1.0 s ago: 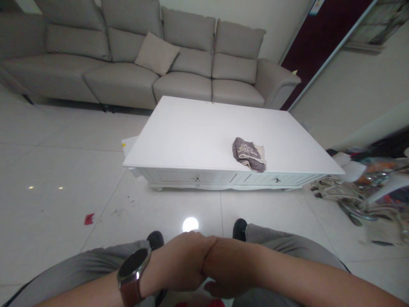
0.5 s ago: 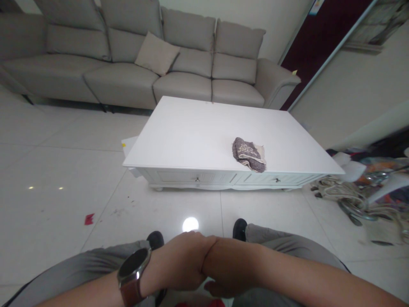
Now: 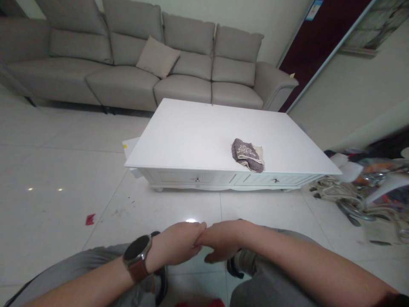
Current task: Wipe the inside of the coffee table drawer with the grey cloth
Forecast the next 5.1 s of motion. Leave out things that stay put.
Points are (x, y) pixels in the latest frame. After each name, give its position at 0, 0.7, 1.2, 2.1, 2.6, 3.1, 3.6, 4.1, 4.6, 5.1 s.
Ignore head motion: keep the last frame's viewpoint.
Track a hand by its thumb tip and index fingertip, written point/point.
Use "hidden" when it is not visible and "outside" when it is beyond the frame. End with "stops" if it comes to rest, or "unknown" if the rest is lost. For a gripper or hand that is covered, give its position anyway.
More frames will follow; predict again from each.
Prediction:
white wooden drawer: (192, 178) (188, 180) (187, 179) (193, 186) (193, 188) (193, 190) (194, 195) stops
left hand: (198, 248)/(205, 235) (191, 235)/(192, 223) (182, 217)/(183, 208) (181, 203)/(182, 193) (180, 202)/(181, 195) (177, 205)/(181, 197) (177, 202)/(181, 204) stops
right hand: (209, 263)/(192, 256) (194, 189)/(193, 179) (195, 191)/(194, 184) (194, 210)/(195, 204) (202, 197)/(197, 192) (226, 199)/(225, 197) (227, 203)/(226, 203) (226, 201)/(224, 202) (223, 201)/(223, 202) (222, 204)/(221, 203)

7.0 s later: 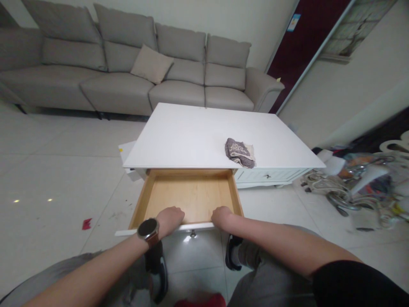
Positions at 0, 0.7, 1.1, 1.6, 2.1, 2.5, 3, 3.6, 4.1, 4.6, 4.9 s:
grey patterned cloth: (240, 153) (237, 150) (232, 150) (199, 165) (201, 181) (201, 180) (199, 176) (192, 174) (192, 175) (197, 187) (199, 175)
left hand: (175, 218)/(178, 222) (175, 220)/(177, 225) (181, 227)/(185, 225) (198, 166)/(204, 165) (202, 173)/(203, 173) (202, 178)/(202, 170) (192, 176)/(195, 173) (190, 165)/(196, 169) (189, 166)/(193, 170) (193, 181)/(200, 173) (179, 158)/(192, 162)
right hand: (218, 222)/(215, 224) (238, 162)/(239, 148) (238, 154)/(239, 153) (211, 176)/(208, 170) (202, 187)/(205, 167) (201, 185)/(199, 167) (212, 164)/(209, 167) (200, 187)/(190, 173) (202, 186)/(187, 173) (206, 182)/(204, 169) (208, 170)/(207, 166)

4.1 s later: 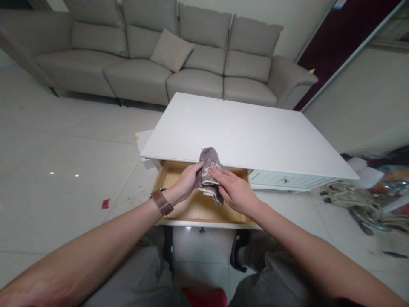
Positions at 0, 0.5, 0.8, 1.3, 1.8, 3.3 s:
grey patterned cloth: (210, 174) (215, 188) (219, 175) (227, 172) (225, 175) (161, 189)
left hand: (207, 164)/(211, 168) (212, 182)/(218, 173) (199, 155)/(211, 160) (213, 175)/(202, 149) (216, 180)/(218, 181) (164, 203)/(161, 184)
right hand: (219, 187)/(206, 171) (225, 184)/(223, 169) (229, 171)/(226, 166) (233, 164)/(233, 159) (230, 166)/(230, 162) (245, 201)/(240, 200)

